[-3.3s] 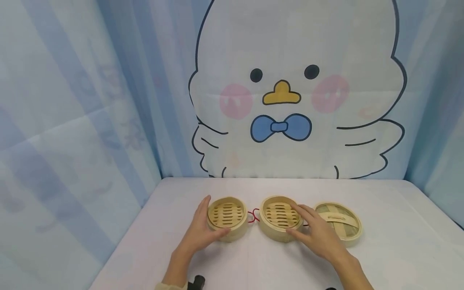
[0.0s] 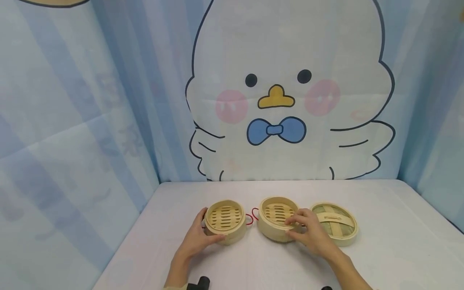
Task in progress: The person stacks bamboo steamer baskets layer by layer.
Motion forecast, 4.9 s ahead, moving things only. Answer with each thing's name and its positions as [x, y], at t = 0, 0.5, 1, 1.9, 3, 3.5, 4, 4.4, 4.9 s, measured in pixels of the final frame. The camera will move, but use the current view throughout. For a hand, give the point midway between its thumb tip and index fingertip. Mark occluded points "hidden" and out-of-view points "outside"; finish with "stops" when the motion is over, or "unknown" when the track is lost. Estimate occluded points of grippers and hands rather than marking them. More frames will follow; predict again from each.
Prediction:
bamboo steamer basket with red handles: [279, 218] [276, 209] [268, 202] [252, 195] [229, 203] [225, 207] [223, 209] stops
right hand: [285, 228] [281, 219] [274, 213] [258, 206] [234, 214] [230, 217] [227, 218] stops

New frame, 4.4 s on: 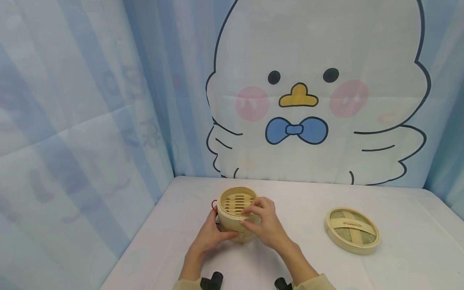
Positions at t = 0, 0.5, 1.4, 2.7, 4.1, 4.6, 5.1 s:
left hand: [231, 217] [231, 217] [225, 211] [230, 204] unknown
right hand: [242, 218] [242, 218] [247, 210] [298, 198] [353, 210] [354, 215] [351, 220]

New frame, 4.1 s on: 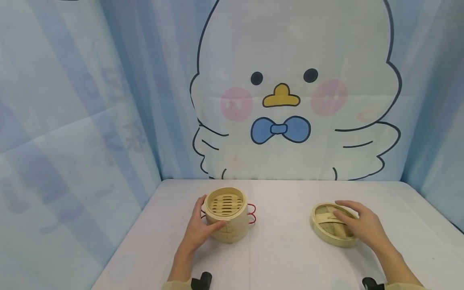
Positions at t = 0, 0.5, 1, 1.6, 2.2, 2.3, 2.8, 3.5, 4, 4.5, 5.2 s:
woven bamboo steamer lid: [336, 224] [336, 224] [335, 225] [335, 224] [336, 224] [336, 224] [337, 219] [327, 209] [314, 201] [300, 195] [277, 190]
right hand: [335, 205] [337, 209] [334, 215] [334, 217] [334, 217] [335, 217] [336, 211] [327, 202] [315, 196] [303, 191] [281, 187]

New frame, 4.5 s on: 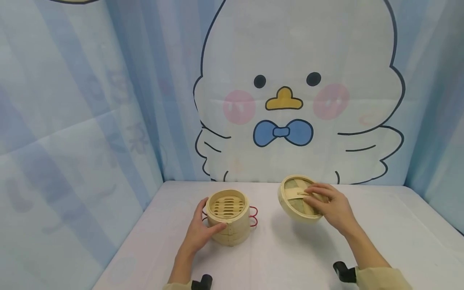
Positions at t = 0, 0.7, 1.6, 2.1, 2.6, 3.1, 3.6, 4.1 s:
woven bamboo steamer lid: [302, 198] [280, 193] [256, 192] [242, 192] [232, 194] [229, 197] [226, 198] [225, 201]
right hand: [305, 194] [283, 190] [259, 188] [245, 187] [234, 189] [230, 190] [227, 193] [226, 193]

